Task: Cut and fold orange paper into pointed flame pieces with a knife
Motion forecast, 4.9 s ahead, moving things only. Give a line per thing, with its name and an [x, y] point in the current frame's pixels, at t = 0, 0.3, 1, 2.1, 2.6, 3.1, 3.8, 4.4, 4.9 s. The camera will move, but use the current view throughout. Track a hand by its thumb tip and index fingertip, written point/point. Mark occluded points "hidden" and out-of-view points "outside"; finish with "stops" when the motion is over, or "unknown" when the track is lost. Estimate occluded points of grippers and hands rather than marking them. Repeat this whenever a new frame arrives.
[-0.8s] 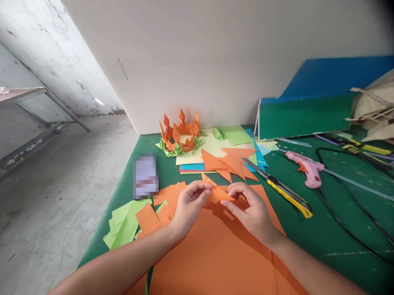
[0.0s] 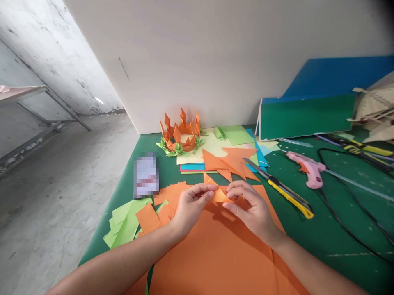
left hand: [216, 191]/[217, 189] [219, 196]/[216, 190] [218, 197]/[218, 195] [211, 193]/[221, 192] [216, 197]/[222, 193] [216, 198]/[219, 194] [218, 200]/[220, 193] [218, 201]/[221, 193] [219, 202]/[223, 195]
right hand: [225, 201]/[229, 202] [224, 203]/[224, 202] [223, 203]/[223, 206] [224, 202]/[225, 205] [224, 200]/[224, 201] [223, 202]/[224, 206] [224, 201]/[222, 203] [224, 199]/[224, 203] [221, 199]/[225, 205]

